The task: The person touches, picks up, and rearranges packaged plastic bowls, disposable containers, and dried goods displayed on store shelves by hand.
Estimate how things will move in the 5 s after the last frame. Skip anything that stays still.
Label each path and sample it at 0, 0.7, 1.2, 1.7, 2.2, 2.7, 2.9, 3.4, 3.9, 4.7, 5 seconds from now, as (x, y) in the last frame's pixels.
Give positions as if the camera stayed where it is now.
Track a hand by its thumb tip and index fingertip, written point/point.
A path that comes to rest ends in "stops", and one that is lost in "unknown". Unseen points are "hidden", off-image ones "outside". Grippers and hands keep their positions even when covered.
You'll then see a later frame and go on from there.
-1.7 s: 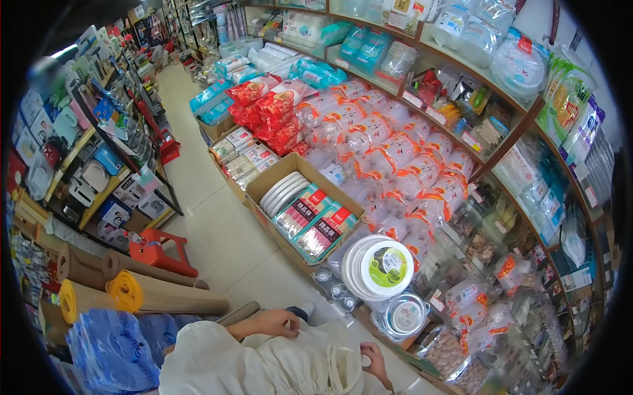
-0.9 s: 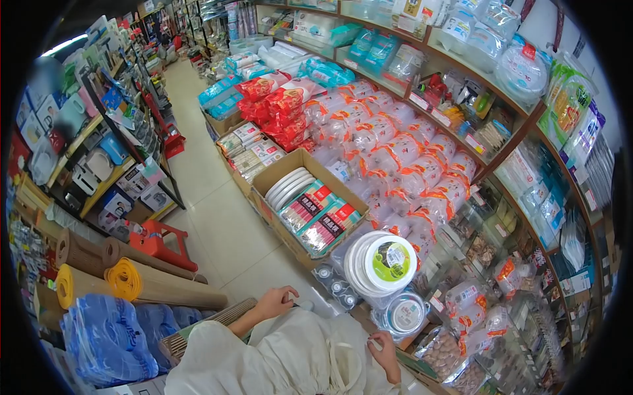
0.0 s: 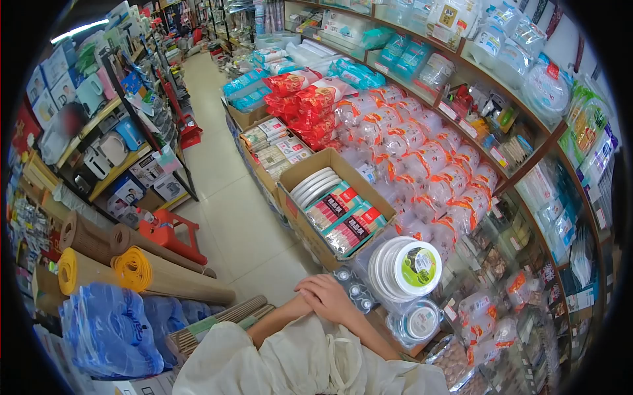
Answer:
left hand: (327, 297)/(334, 289) (322, 289)/(334, 271) (285, 256)/(316, 260) (313, 289)/(323, 279) (279, 260)/(285, 251) (282, 263)/(308, 271) (278, 272)/(301, 272) (302, 270)/(304, 253) (300, 261)/(324, 269) (347, 285)/(366, 297) (345, 291)/(361, 303)
right hand: (306, 294)/(302, 288) (320, 263)/(300, 256) (308, 284)/(277, 284) (307, 262)/(284, 263) (311, 276)/(288, 266) (309, 277)/(286, 280) (312, 268)/(292, 266) (322, 267)/(301, 259) (311, 277)/(290, 275) (349, 292)/(335, 281) (361, 294)/(346, 282)

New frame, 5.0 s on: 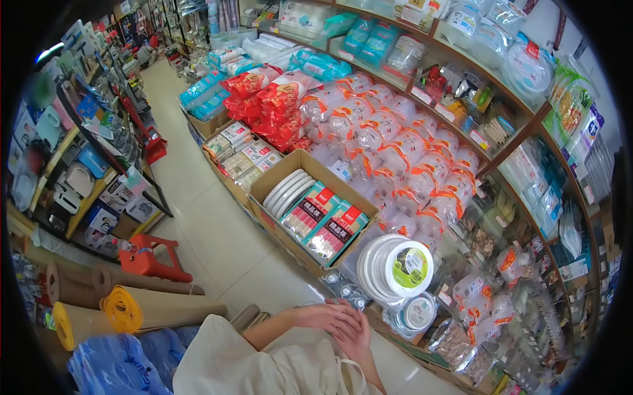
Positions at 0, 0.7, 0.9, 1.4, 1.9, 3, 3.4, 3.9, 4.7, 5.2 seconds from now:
orange-trimmed pack of clear plastic bowls: (470, 291) (470, 291) (470, 291) (470, 291) (470, 291) (467, 282) (498, 264) (338, 239) (313, 227) (311, 171)
left hand: (340, 313)/(357, 319) (413, 356)/(420, 348) (435, 357)/(442, 352) (475, 376)/(483, 369) (418, 344)/(419, 338) (345, 347)/(343, 341) (316, 305)/(318, 299) (284, 249)/(307, 232) (276, 223)/(292, 218) unknown
right hand: (357, 312)/(338, 301) (432, 378)/(429, 360) (448, 384)/(438, 374) (464, 356)/(456, 347) (480, 355)/(476, 345) (477, 286)/(477, 288) (510, 286)/(510, 279) (400, 263)/(386, 251) (347, 270)/(336, 271) (361, 290)/(353, 283)

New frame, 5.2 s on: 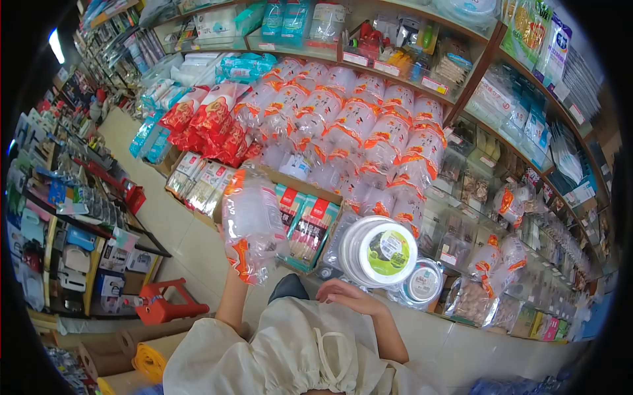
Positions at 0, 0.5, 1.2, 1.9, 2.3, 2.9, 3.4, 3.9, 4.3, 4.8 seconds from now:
orange-trimmed pack of clear plastic bowls: (245, 190) (231, 139) (263, 87) stops
right hand: (330, 298)/(321, 292) (274, 262)/(270, 254) (285, 276)/(288, 267) (284, 274)/(290, 266) (282, 269)/(288, 262) (283, 261)/(284, 244) (434, 376)/(435, 362) (453, 384)/(458, 369) (491, 346)/(493, 332) (465, 340)/(463, 336)

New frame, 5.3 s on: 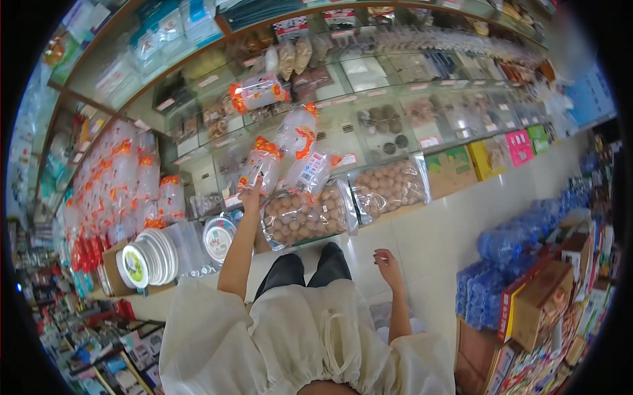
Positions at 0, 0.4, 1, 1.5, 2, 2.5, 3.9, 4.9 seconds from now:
orange-trimmed pack of clear plastic bowls: (259, 168) (264, 175) (222, 248) (200, 272) (185, 288) (147, 297) (75, 201) (75, 201)
orange-trimmed pack of clear plastic bowls: (312, 173) (312, 173) (315, 174) (265, 225) hidden hidden hidden (110, 275)
left hand: (260, 180)/(256, 187) (249, 183)/(251, 186) (204, 267)/(205, 262) (182, 291)/(186, 284) (169, 306)/(173, 300) (138, 320)/(139, 310) (66, 217)/(70, 216) (93, 300)/(101, 282)
right hand: (377, 257)/(377, 252) (351, 229)/(348, 225) (304, 194)/(325, 171) (267, 259)/(269, 243) unknown

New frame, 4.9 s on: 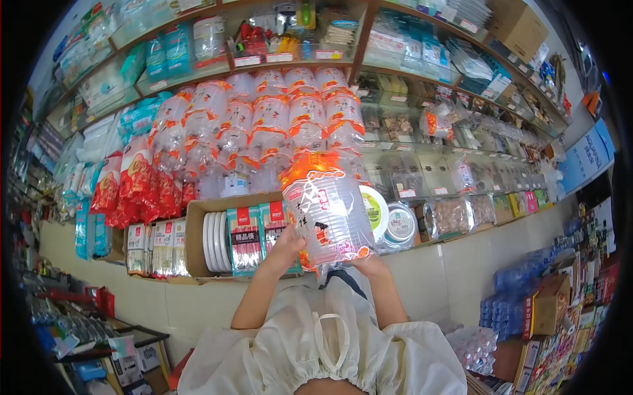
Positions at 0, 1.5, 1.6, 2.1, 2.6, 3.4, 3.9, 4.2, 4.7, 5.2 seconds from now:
orange-trimmed pack of clear plastic bowls: (326, 212) (248, 96) stops
orange-trimmed pack of clear plastic bowls: (462, 175) (462, 175) (462, 175) (462, 175) (462, 175) (462, 175) (463, 169) (467, 157) (430, 162) (402, 175)
left hand: (301, 241)/(309, 217) (248, 104)/(237, 94) (238, 104)/(232, 98) (248, 149)/(233, 130) (258, 307)/(249, 297) (357, 220)/(347, 213) (376, 228)/(363, 220) (420, 189)/(414, 182) (461, 174)/(437, 161) (424, 194)/(392, 169)
right hand: (338, 258)/(343, 228) (425, 272)/(426, 249) (430, 276)/(432, 254) (425, 274)/(425, 255) (440, 241)/(438, 231) (476, 192)/(473, 197) (473, 177)/(468, 180) (478, 169)/(478, 166) (474, 199)/(478, 187) (446, 188)/(433, 171)

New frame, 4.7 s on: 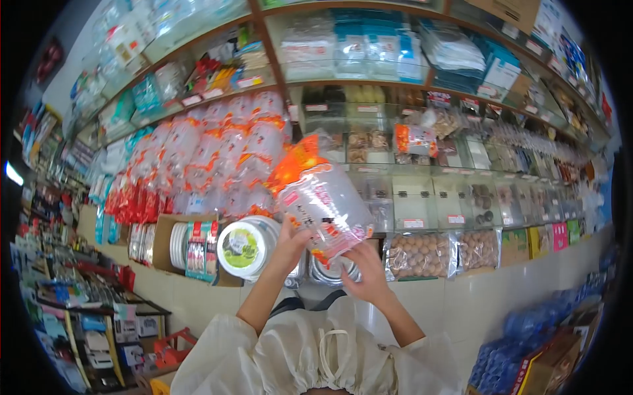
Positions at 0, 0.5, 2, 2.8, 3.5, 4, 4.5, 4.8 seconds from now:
orange-trimmed pack of clear plastic bowls: (321, 202) (282, 217) (221, 136) stops
orange-trimmed pack of clear plastic bowls: (416, 140) (416, 140) (416, 140) (416, 140) (415, 141) (328, 153) (181, 253) (190, 247)
left hand: (309, 232)/(300, 206) (218, 251)/(211, 220) (176, 276)/(177, 272) (218, 288)/(213, 284) (226, 282)/(222, 278) (203, 258)/(200, 254) (184, 272)/(195, 252) (181, 274)/(185, 250)
right hand: (346, 267)/(348, 252) (266, 248)/(282, 222) (312, 164)/(327, 156) (433, 157)/(441, 151) (422, 146)/(427, 147) (338, 186)/(345, 184) (184, 289)/(182, 283) (195, 274)/(195, 261)

